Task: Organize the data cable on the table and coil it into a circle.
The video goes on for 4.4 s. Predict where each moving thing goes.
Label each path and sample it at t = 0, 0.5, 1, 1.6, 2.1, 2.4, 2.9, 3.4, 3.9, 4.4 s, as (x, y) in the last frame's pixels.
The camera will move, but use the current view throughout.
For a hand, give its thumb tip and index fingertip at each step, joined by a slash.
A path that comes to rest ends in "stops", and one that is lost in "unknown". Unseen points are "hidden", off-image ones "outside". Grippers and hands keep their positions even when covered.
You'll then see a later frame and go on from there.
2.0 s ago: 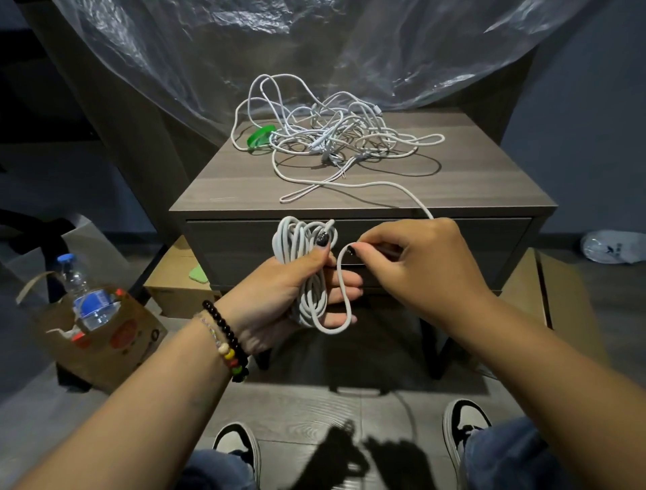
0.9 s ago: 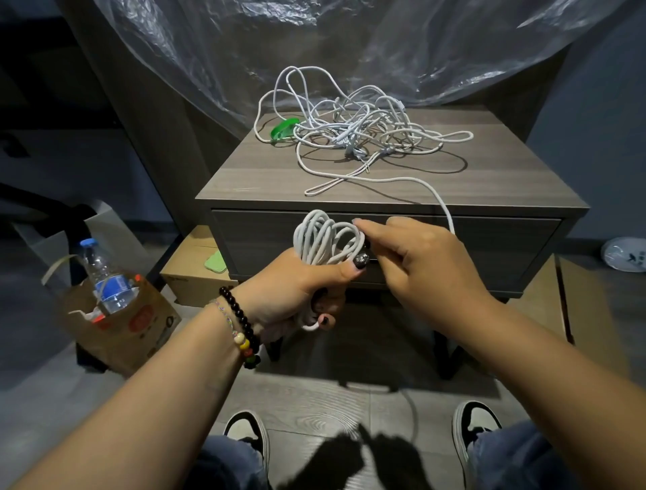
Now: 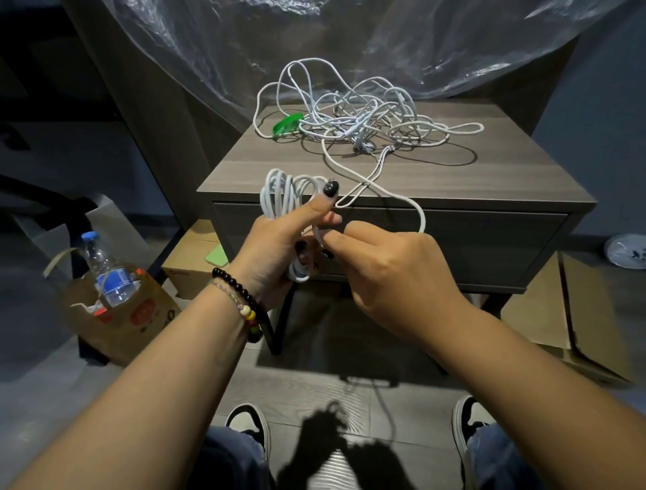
long white data cable: (291, 204) (298, 204) (268, 207) (254, 200) (316, 221) (332, 244) (350, 237) (312, 215) (240, 219) (297, 240)
green band: (288, 124) (288, 124) (288, 124) (290, 132) (297, 143) (297, 143) (297, 143) (297, 143) (308, 151) (333, 161)
left hand: (343, 198)/(342, 223) (329, 205)/(342, 225) (271, 176)/(298, 197) (264, 160)/(274, 195) (359, 261)/(346, 243) (375, 291)/(379, 256) (367, 252)/(365, 258) (341, 216)/(345, 227) (233, 171)/(245, 187) (331, 220)/(330, 238)
right hand: (344, 248)/(324, 236) (341, 252)/(336, 248) (332, 259)/(317, 243) (343, 250)/(353, 283) (365, 210)/(354, 187) (352, 220)/(341, 202) (339, 220)/(328, 191) (372, 186)/(359, 166) (346, 272)/(344, 291) (357, 245)/(357, 245)

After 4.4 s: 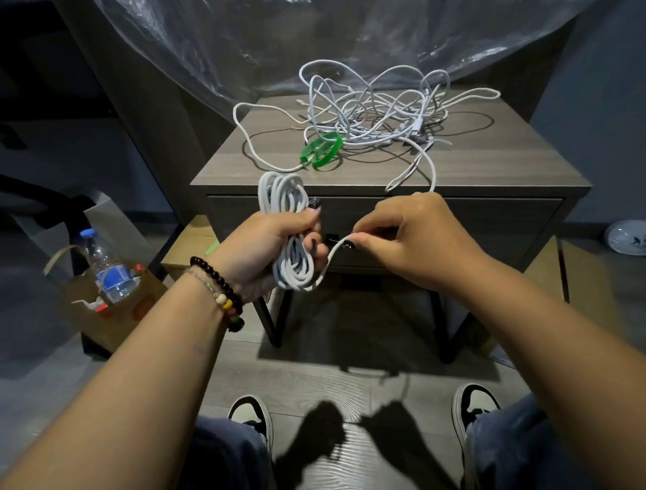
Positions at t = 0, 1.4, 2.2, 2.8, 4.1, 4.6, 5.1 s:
long white data cable: (289, 230) (325, 237) (267, 218) (228, 204) (206, 137) (247, 116) (229, 110)
tangle of thin white cables: (373, 113) (373, 113) (377, 111) (370, 122) (381, 90) (390, 76) (386, 86)
green band: (322, 151) (333, 152) (321, 151) (308, 163) (295, 100) outside (313, 80)
left hand: (323, 210)/(321, 227) (350, 234)/(324, 245) (295, 177)/(297, 206) (248, 183)/(244, 197) (201, 62)/(212, 89) (263, 53)/(269, 82) (255, 57)/(255, 98)
right hand: (349, 235)/(349, 234) (343, 167)/(349, 171) (300, 212)/(297, 210) (311, 230)/(298, 226) (315, 117)/(315, 120) outside outside

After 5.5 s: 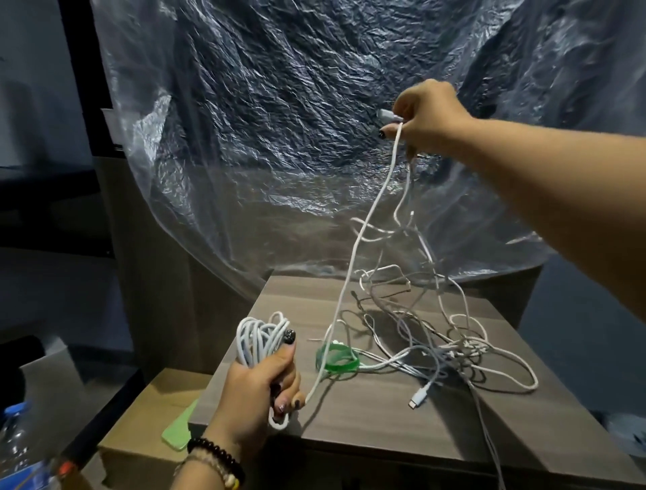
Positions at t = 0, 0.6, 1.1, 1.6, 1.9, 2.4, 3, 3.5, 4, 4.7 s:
long white data cable: (262, 350) (284, 339) (214, 344) (218, 337) (217, 338) (198, 347) (234, 346) (221, 345) (333, 364) (248, 347)
tangle of thin white cables: (424, 323) (413, 354) (418, 330) (406, 333) (391, 342) (401, 344) (390, 332) (385, 328) (404, 358) (404, 358)
left hand: (301, 343)/(288, 372) (320, 329)/(348, 334) (247, 325)/(248, 345) (250, 322)/(251, 343) (251, 321)/(254, 344) (231, 328)/(234, 348) (263, 337)/(270, 353) (246, 337)/(236, 346) (344, 379)/(340, 337) (275, 342)/(264, 345)
right hand: (383, 134)/(398, 133) (341, 275)/(336, 280) (398, 243)/(410, 231) (427, 269)/(432, 234) (313, 319)/(302, 272) (365, 239)/(371, 242) (378, 117)/(390, 130) (385, 204)/(381, 210) (353, 336)/(353, 337) (453, 244)/(457, 250)

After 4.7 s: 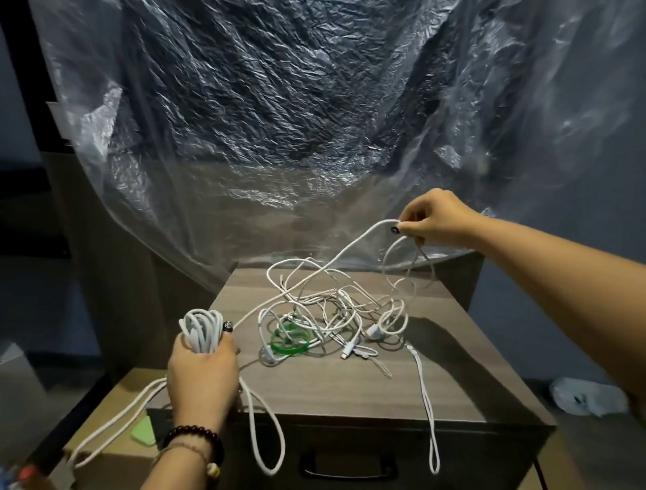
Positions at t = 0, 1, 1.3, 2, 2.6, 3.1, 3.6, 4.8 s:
long white data cable: (204, 333) (265, 323) (229, 315) (225, 321) (253, 326) (260, 324) (201, 316) (289, 316)
tangle of thin white cables: (328, 313) (328, 313) (320, 316) (319, 310) (322, 321) (322, 321) (322, 321) (333, 326)
left hand: (231, 327)/(220, 331) (297, 324)/(286, 314) (263, 306)/(250, 303) (259, 311)/(241, 311) (286, 320)/(276, 314) (293, 322)/(286, 319) (237, 305)/(220, 306) (309, 328)/(302, 309)
right hand: (397, 229)/(401, 234) (322, 307)/(315, 297) (352, 270)/(353, 266) (409, 220)/(441, 220) (388, 312)/(375, 307) (380, 339)/(384, 332) (414, 250)/(412, 251) (356, 317)/(347, 303)

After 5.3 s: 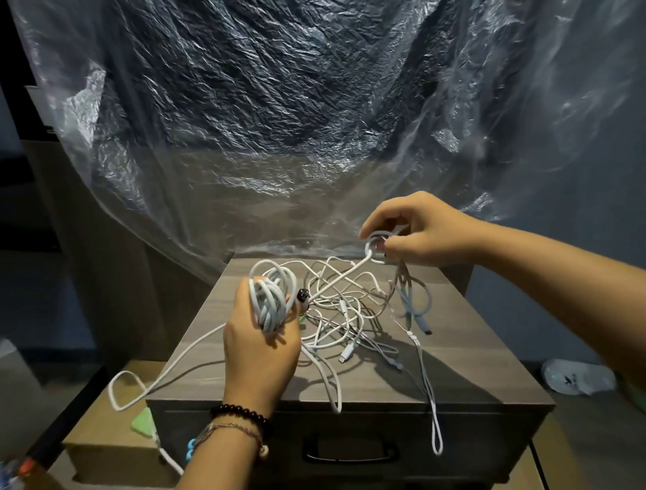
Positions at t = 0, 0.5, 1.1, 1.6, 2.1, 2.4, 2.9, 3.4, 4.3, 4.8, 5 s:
long white data cable: (273, 300) (268, 297) (302, 303) (298, 300) (316, 308) (300, 304) (263, 299) (253, 295) (215, 300) (255, 336) (257, 373)
tangle of thin white cables: (345, 308) (344, 309) (352, 332) (349, 310) (360, 320) (349, 323) (345, 318) (345, 313) (376, 295) stops
green band: (303, 318) (304, 332) hidden hidden hidden hidden (312, 332) (329, 334) (391, 316) stops
left hand: (300, 306)/(290, 289) (286, 306)/(276, 291) (336, 310)/(331, 304) (331, 308)/(319, 297) (344, 322)/(341, 309) (335, 314)/(329, 307) (309, 298)/(303, 305) (301, 294)/(295, 300) (241, 273)/(254, 303) (287, 309)/(296, 342) (291, 338)/(300, 381)
right hand: (381, 245)/(362, 239) (386, 230)/(372, 223) (342, 288)/(339, 279) (389, 248)/(383, 246) (372, 291)/(355, 274) (363, 317)/(354, 263) (384, 276)/(378, 264) (397, 227)/(393, 227) (380, 264)/(355, 247) (333, 407)/(317, 423) (341, 458)/(331, 486)

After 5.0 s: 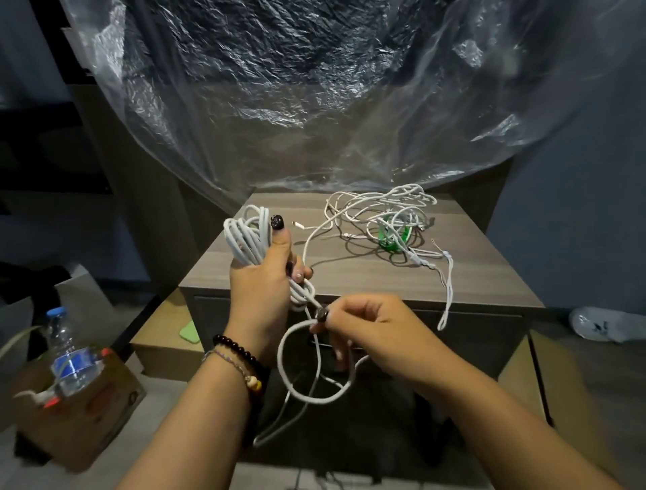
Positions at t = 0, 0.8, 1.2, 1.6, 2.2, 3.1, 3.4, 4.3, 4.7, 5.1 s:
long white data cable: (254, 245) (153, 334) (218, 330) (278, 376) (286, 358) (297, 344) (303, 356) (257, 335) (275, 348) (299, 371)
left hand: (285, 224)/(291, 256) (174, 280)/(185, 307) (245, 288)/(249, 304) (316, 356)/(323, 368) (327, 361)/(329, 362) (313, 357)/(314, 354) (321, 366)/(313, 362) (291, 322)/(291, 343) (316, 337)/(307, 348) (333, 341)/(349, 355)
right hand: (323, 315)/(313, 332) (326, 400)/(302, 418) (331, 385)/(323, 390) (345, 372)/(343, 370) (355, 361)/(353, 359) (377, 327)/(374, 353) (385, 342)/(365, 329) (366, 362)/(376, 396) (366, 359)/(344, 359) (352, 387)/(347, 392)

